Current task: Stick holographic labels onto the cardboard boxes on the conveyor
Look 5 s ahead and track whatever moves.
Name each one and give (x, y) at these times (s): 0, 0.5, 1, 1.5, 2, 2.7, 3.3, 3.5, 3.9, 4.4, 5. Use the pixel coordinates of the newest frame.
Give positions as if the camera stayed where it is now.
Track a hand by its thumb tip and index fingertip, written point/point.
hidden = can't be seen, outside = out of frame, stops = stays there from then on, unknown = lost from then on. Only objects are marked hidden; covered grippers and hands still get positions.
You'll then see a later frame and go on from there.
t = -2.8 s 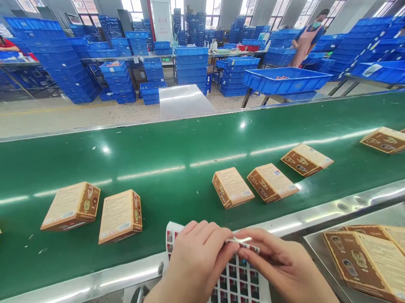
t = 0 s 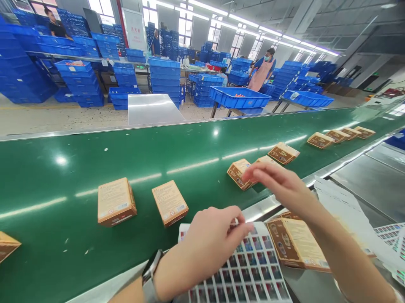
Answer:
holographic label sheet: (237, 271) (205, 277) (190, 257) (204, 258) (209, 251) (221, 237) (213, 262) (203, 257) (207, 258) (217, 211) (227, 207)
left hand: (247, 223)/(244, 234) (211, 241)/(215, 251) (203, 229)/(203, 236) (216, 225)/(216, 228) (220, 219)/(222, 224) (231, 212)/(232, 217) (214, 230)/(215, 225) (208, 228)/(210, 232) (208, 216)/(209, 221) (224, 192)/(228, 193) (233, 188)/(236, 182)
right hand: (249, 175)/(243, 178) (223, 233)/(216, 239) (212, 184)/(213, 188) (214, 179)/(214, 183) (232, 168)/(234, 166) (262, 154)/(282, 152) (226, 213)/(215, 211) (220, 216)/(213, 218) (225, 209)/(218, 214) (226, 156)/(225, 160) (232, 156)/(234, 156)

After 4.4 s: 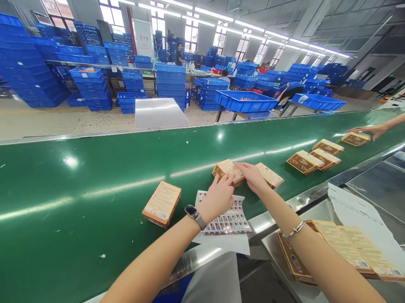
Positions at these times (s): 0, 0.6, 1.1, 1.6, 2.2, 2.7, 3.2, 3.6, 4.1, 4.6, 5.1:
holographic label sheet: (223, 217) (233, 213) (252, 207) (229, 255) (216, 267) (216, 237) (225, 230) (232, 225) (233, 236) (187, 292) outside
left hand: (230, 197)/(234, 199) (239, 193)/(243, 187) (257, 188)/(258, 192) (232, 226)/(228, 231) (214, 230)/(213, 236) (223, 213)/(222, 218) (229, 204)/(231, 211) (236, 203)/(237, 208) (230, 205)/(229, 212) (185, 262)/(183, 275) (176, 281)/(173, 285)
right hand: (232, 160)/(231, 164) (238, 160)/(240, 160) (247, 151)/(246, 153) (242, 219)/(232, 218) (236, 202)/(237, 204) (227, 175)/(228, 170) (236, 167)/(235, 171) (241, 166)/(244, 166) (238, 188)/(235, 182) (197, 248)/(189, 239) (189, 258)/(178, 269)

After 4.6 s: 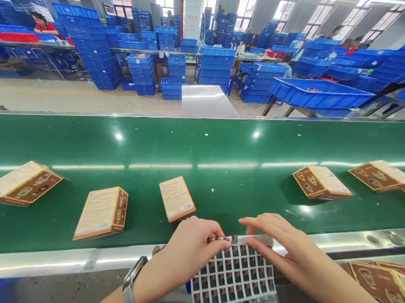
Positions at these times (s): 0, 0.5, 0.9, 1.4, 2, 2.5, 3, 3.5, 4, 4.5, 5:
holographic label sheet: (233, 271) (218, 277) (224, 276) (234, 272) (243, 289) outside (247, 297) (239, 294) (241, 289) (252, 272) (260, 274)
left hand: (230, 245)/(226, 255) (220, 257)/(216, 259) (220, 264)/(214, 266) (232, 256)/(225, 258) (247, 275)/(243, 274) (241, 269)/(245, 294) (235, 262)/(229, 290) (235, 272)/(237, 285) (234, 258)/(230, 276) (240, 261)/(239, 272) (266, 261)/(260, 263)
right hand: (248, 237)/(237, 226) (241, 243)/(228, 249) (218, 188)/(221, 197) (227, 188)/(231, 195) (246, 266)/(252, 270) (251, 261)/(256, 282) (261, 260)/(243, 256) (243, 260)/(245, 267) (251, 247)/(242, 248) (269, 228)/(265, 229) (271, 193)/(268, 195)

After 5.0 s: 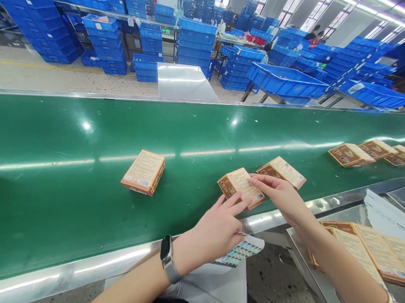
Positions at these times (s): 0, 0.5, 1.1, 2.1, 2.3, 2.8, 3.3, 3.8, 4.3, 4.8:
holographic label sheet: (237, 251) (241, 250) (246, 233) (216, 253) (208, 237) (217, 235) (228, 230) (229, 223) (195, 233) (167, 241)
left hand: (242, 239)/(237, 241) (251, 234)/(246, 243) (243, 214)/(240, 221) (212, 231)/(213, 235) (213, 210)/(209, 215) (224, 206)/(215, 211) (234, 201)/(223, 205) (223, 192)/(213, 205) (190, 204)/(189, 221) (159, 209)/(160, 219)
right hand: (247, 178)/(244, 180) (255, 175)/(257, 178) (250, 206)/(242, 199) (207, 161)/(211, 141) (215, 154)/(214, 152) (222, 154)/(221, 160) (231, 153)/(239, 148) (236, 176)/(232, 173) (200, 205)/(192, 206) (164, 156)/(168, 155)

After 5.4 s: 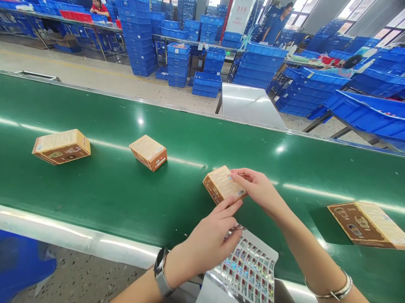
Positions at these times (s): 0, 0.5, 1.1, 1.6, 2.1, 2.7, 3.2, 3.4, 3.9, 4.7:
holographic label sheet: (244, 268) (255, 273) (288, 279) (260, 272) (218, 225) (226, 230) (236, 232) (240, 234) (248, 242) (209, 247)
brown and tan cardboard box: (62, 146) (62, 146) (62, 146) (62, 146) (62, 146) (62, 146) (62, 146) (62, 146) (62, 146) (181, 171)
left hand: (242, 232)/(241, 244) (256, 235)/(257, 248) (275, 250)/(259, 267) (248, 248)/(237, 260) (206, 197)/(202, 208) (217, 196)/(211, 207) (229, 199)/(227, 211) (234, 201)/(233, 212) (231, 208)/(213, 223) (193, 218)/(186, 233)
right hand: (230, 174)/(228, 177) (240, 177)/(241, 179) (283, 227)/(274, 221) (267, 246)/(245, 238) (220, 156)/(219, 159) (213, 157)/(215, 160) (224, 160)/(227, 158) (228, 157)/(232, 152) (235, 197)/(229, 197) (198, 171)/(198, 157)

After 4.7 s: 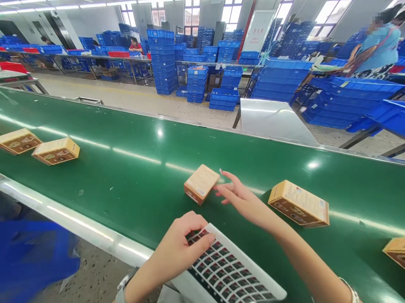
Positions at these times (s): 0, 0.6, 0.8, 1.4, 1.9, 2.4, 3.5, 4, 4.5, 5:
holographic label sheet: (231, 269) (214, 245) (221, 246) (236, 252) (249, 260) (307, 281) hidden hidden hidden hidden
brown and tan cardboard box: (202, 184) (207, 188) (215, 194) (231, 203) (239, 207) (235, 170) stops
left hand: (213, 234)/(206, 249) (213, 226)/(203, 233) (220, 230)/(207, 237) (236, 241)/(226, 251) (250, 243)/(239, 254) (286, 241)/(259, 252) unknown
right hand: (218, 185)/(218, 171) (211, 170)/(211, 177) (214, 176)/(214, 182) (227, 182)/(229, 189) (239, 182)/(246, 184) (319, 252)/(301, 232) unknown

